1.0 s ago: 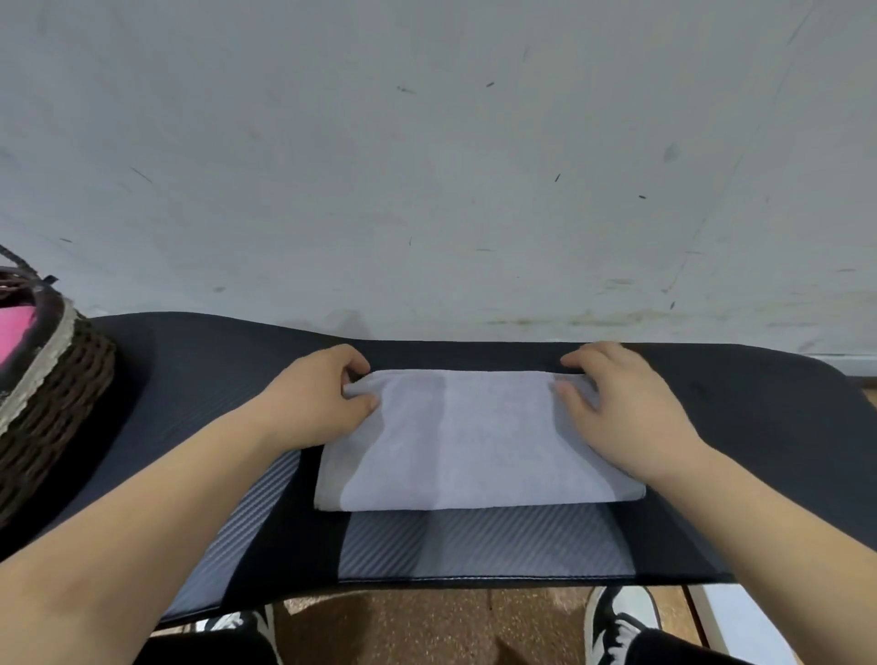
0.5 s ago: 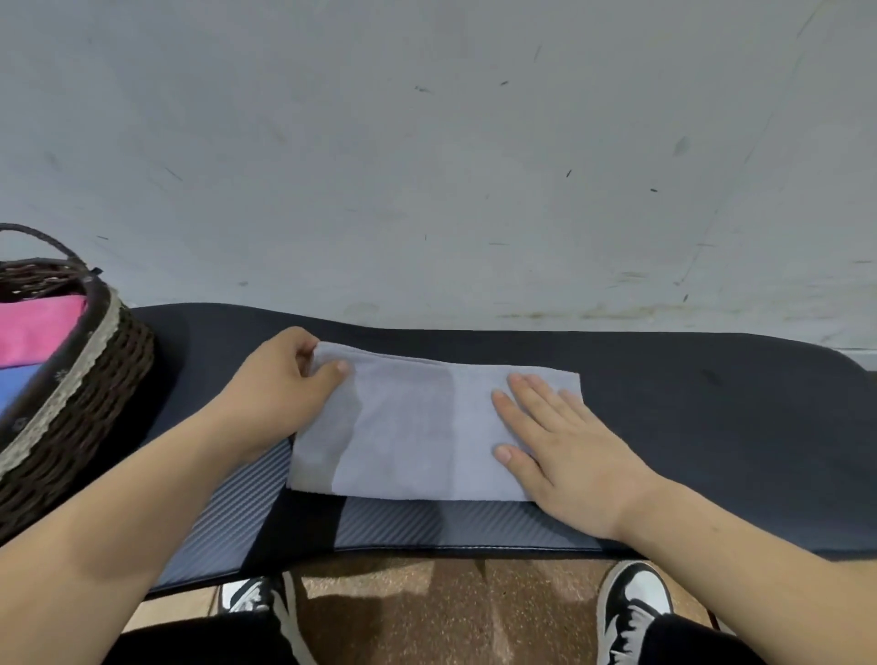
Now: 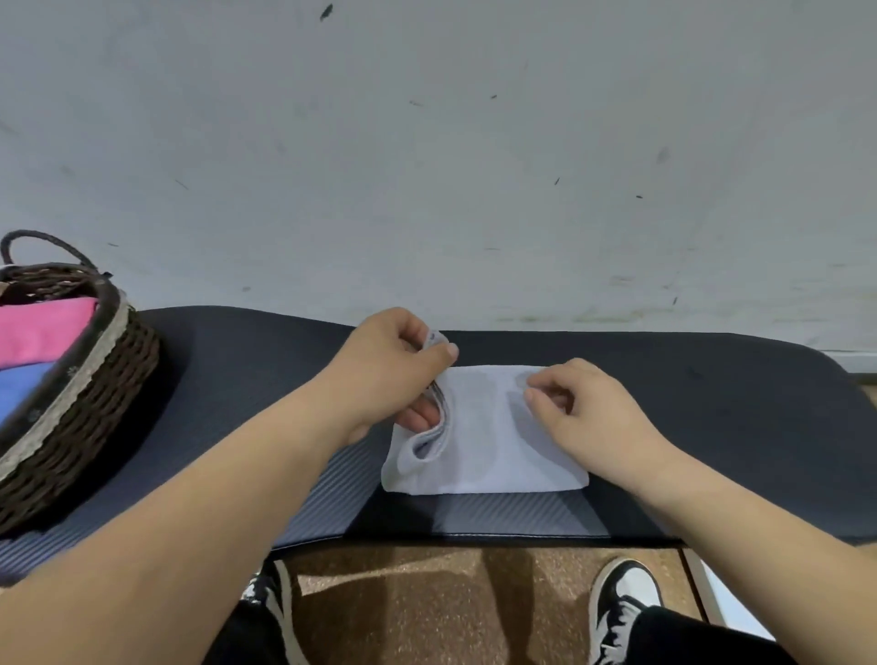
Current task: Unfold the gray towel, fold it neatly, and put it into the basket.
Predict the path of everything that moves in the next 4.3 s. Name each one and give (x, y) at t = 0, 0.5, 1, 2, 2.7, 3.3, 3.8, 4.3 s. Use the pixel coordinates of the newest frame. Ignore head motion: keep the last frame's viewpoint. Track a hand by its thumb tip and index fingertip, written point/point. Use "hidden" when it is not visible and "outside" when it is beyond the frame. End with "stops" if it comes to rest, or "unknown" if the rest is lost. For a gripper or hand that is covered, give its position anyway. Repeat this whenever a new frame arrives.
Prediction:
gray towel: (480, 428) (514, 444) (519, 420) (483, 425) (522, 426) (509, 436) (466, 443) (174, 394)
left hand: (454, 346)/(433, 350) (552, 382)/(544, 371) (512, 444)/(511, 390) (452, 387)/(429, 379) (518, 439)/(515, 410) (519, 442)/(488, 415) (454, 482)/(446, 428) (116, 419)/(85, 365)
right hand: (529, 393)/(525, 388) (557, 380)/(561, 413) (550, 390)/(549, 372) (514, 463)/(519, 371) (555, 419)/(540, 384) (539, 391)/(535, 385) (494, 459)/(493, 425) (233, 409)/(253, 354)

